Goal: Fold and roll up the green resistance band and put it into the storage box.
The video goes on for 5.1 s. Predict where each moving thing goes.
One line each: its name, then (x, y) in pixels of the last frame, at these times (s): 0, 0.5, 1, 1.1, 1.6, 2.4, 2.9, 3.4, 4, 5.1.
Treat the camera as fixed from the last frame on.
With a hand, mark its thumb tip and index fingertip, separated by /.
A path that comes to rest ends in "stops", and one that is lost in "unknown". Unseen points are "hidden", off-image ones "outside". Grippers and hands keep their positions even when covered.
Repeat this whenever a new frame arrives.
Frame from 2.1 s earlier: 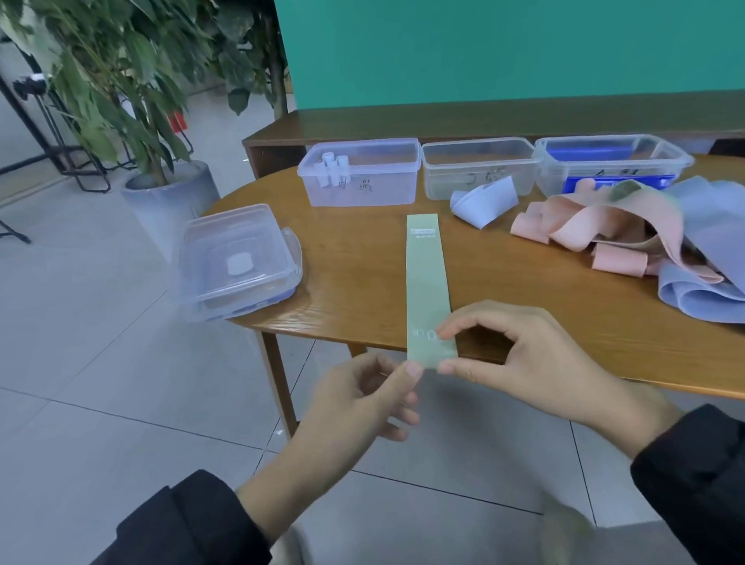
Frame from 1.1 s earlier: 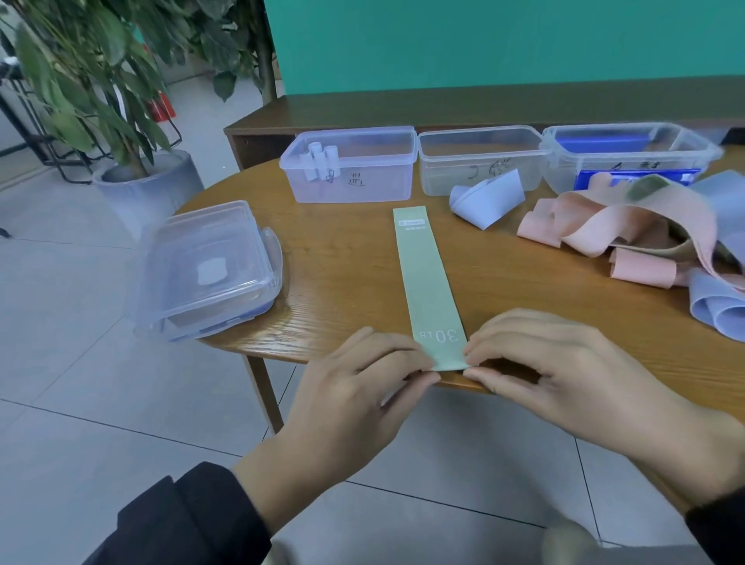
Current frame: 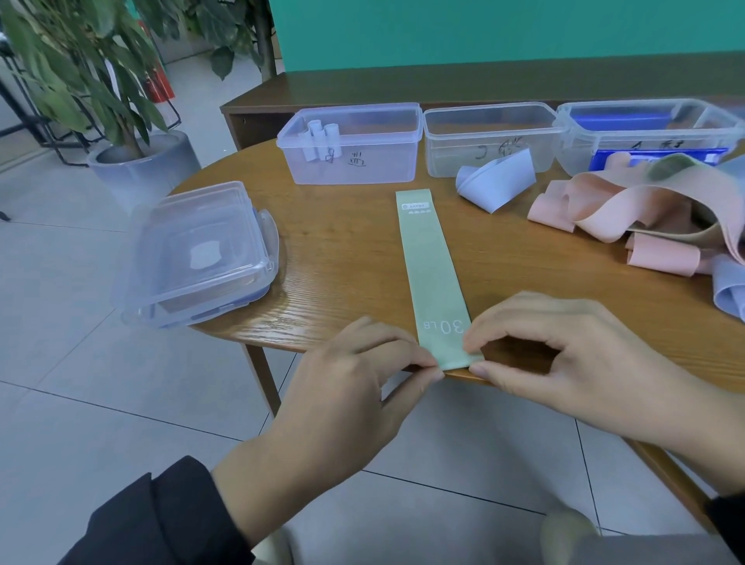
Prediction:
green resistance band: (432, 277) (432, 277) (432, 277) (432, 277) (433, 274) (435, 274) (436, 272) (434, 271) (435, 270) (429, 260)
left hand: (433, 364)/(429, 361) (434, 368)/(435, 359) (434, 366)/(429, 368) (435, 364)/(429, 369) (436, 340)/(422, 352) (433, 361)/(437, 362) (434, 344)/(434, 349) (432, 322)/(413, 334) (444, 348)/(442, 332) (465, 362)/(437, 310)
right hand: (474, 371)/(469, 356) (473, 369)/(473, 361) (475, 367)/(475, 367) (474, 361)/(475, 367) (467, 351)/(484, 363) (477, 360)/(459, 358) (471, 359)/(475, 362) (464, 340)/(505, 352) (465, 328)/(469, 331) (471, 355)/(451, 322)

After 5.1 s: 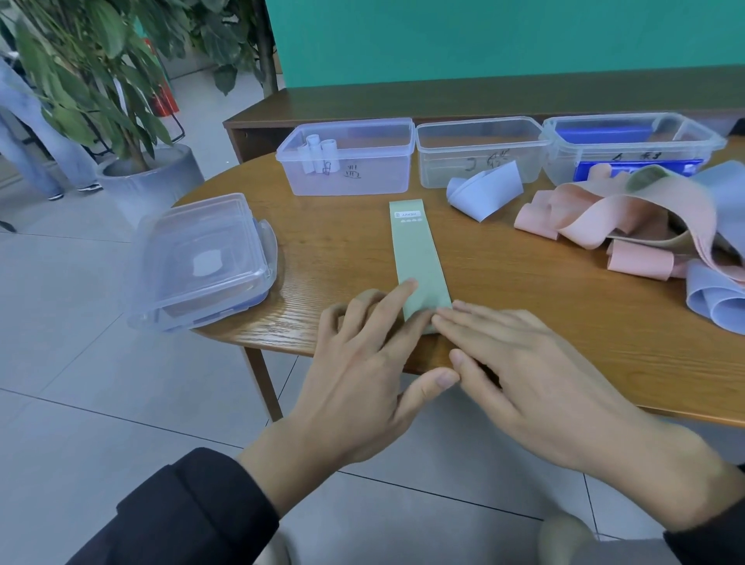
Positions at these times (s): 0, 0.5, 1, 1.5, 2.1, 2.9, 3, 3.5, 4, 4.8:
green resistance band: (417, 266) (418, 258) (417, 252) (412, 251) (412, 244) (409, 234) (408, 233) (411, 226) (410, 220) (408, 213)
left hand: (449, 361)/(426, 314) (440, 339)/(419, 294) (441, 344)/(424, 303) (446, 327)/(421, 279) (445, 320)/(422, 276) (443, 295)/(424, 255) (444, 295)/(420, 251) (440, 283)/(417, 245) (441, 268)/(415, 232) (408, 235)/(411, 219)
right hand: (455, 354)/(438, 324) (463, 343)/(424, 294) (462, 330)/(423, 285) (465, 317)/(424, 272) (439, 309)/(422, 276) (432, 297)/(420, 255) (429, 298)/(419, 251) (434, 285)/(418, 244) (434, 269)/(421, 224) (432, 257)/(417, 217)

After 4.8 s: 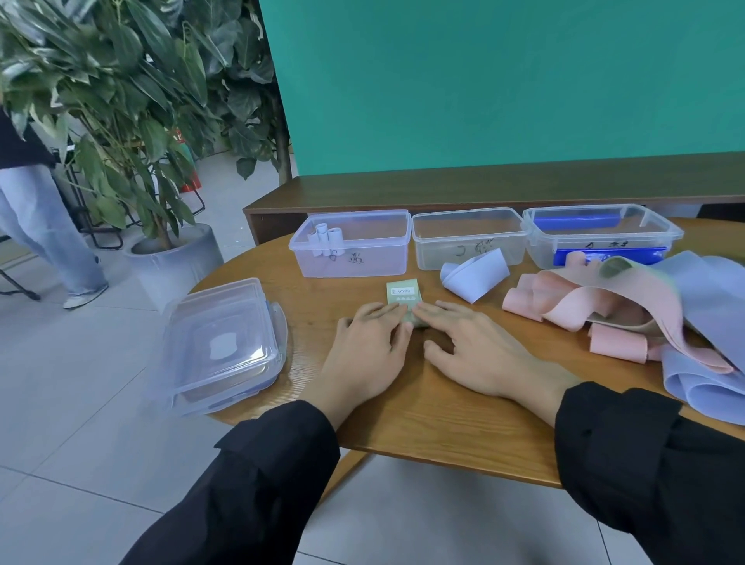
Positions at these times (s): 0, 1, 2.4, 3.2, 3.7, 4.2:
green resistance band: (405, 299) (403, 293) (401, 283) (393, 280) (439, 286) (539, 227)
left hand: (405, 321)/(408, 303) (401, 318)/(399, 290) (403, 289)/(400, 270) (393, 288)/(393, 264) (437, 307)/(431, 277) (529, 255)/(522, 221)
right hand: (427, 340)/(413, 302) (429, 318)/(412, 289) (414, 297)/(400, 271) (406, 282)/(397, 267) (447, 298)/(450, 271) (554, 244)/(562, 205)

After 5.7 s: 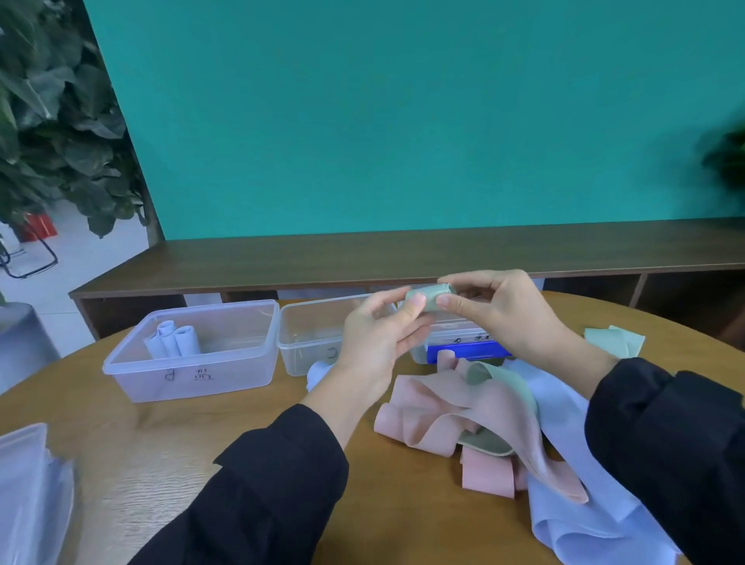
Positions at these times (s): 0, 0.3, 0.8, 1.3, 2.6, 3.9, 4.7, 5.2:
green resistance band: (428, 297) (439, 293) (415, 311) (408, 312) (418, 314) (417, 311) (407, 265) (288, 326)
left hand: (424, 298)/(413, 289) (391, 326)/(394, 306) (384, 352)/(394, 330) (391, 358)/(397, 336) (381, 363)/(385, 344) (384, 365)/(391, 347) (377, 322)/(362, 300) (268, 289)/(257, 280)
right hand: (438, 297)/(438, 285) (443, 288)/(444, 285) (413, 312)/(418, 298) (412, 311)/(406, 298) (436, 317)/(430, 295) (417, 328)/(414, 298) (410, 282)/(405, 256) (269, 384)/(286, 267)

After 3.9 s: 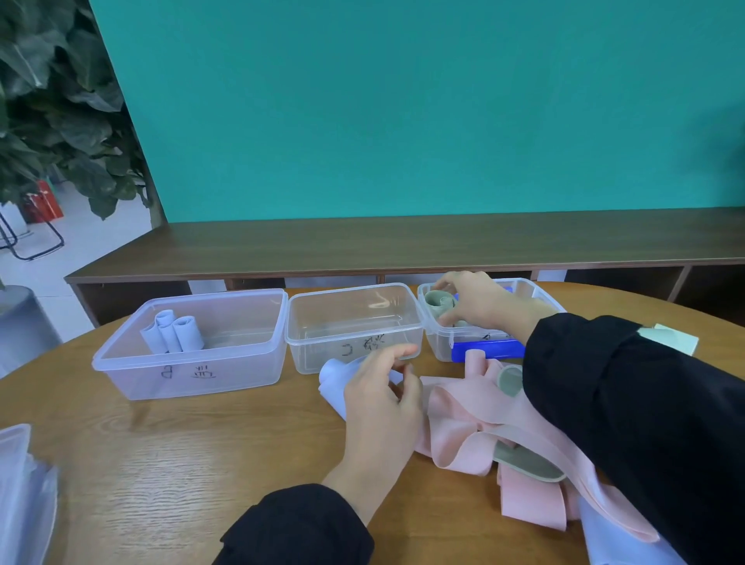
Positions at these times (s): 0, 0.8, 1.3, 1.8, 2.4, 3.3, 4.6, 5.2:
green resistance band: (440, 304) (439, 253) (308, 335) outside outside hidden hidden hidden
left hand: (408, 367)/(416, 346) (406, 320)/(387, 293) (281, 284)/(266, 269) (202, 523)/(275, 481) (280, 488)/(281, 465) unknown
right hand: (440, 322)/(436, 289) (441, 273)/(435, 242) (282, 418)/(304, 254) outside (299, 428)/(300, 416) unknown

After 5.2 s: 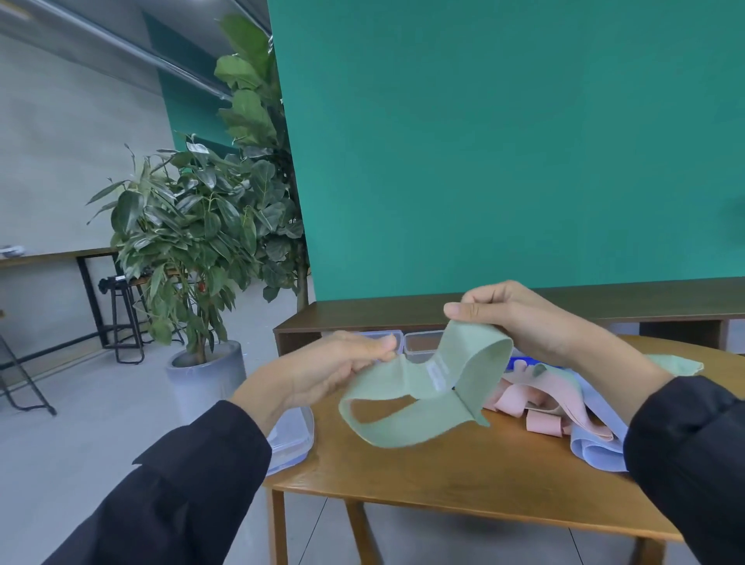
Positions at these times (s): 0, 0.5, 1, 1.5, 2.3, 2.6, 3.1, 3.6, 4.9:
green resistance band: (433, 387) (452, 384) (438, 395) (383, 421) (370, 384) (386, 411) (394, 424) stops
left hand: (399, 346)/(404, 370) (400, 338)/(386, 351) (375, 329)/(370, 327) (382, 317)/(385, 314) (302, 341)/(301, 333) (309, 442)/(318, 429) (389, 465)/(385, 471) (404, 465)/(398, 464) (405, 480)/(393, 450)
right hand: (446, 312)/(475, 333) (446, 316)/(468, 335) (439, 358)/(446, 370) (413, 461)/(398, 437) (439, 400)/(437, 405) (437, 365)/(445, 361) (403, 362)/(398, 363) (401, 396)/(399, 395) (409, 475)/(408, 440)

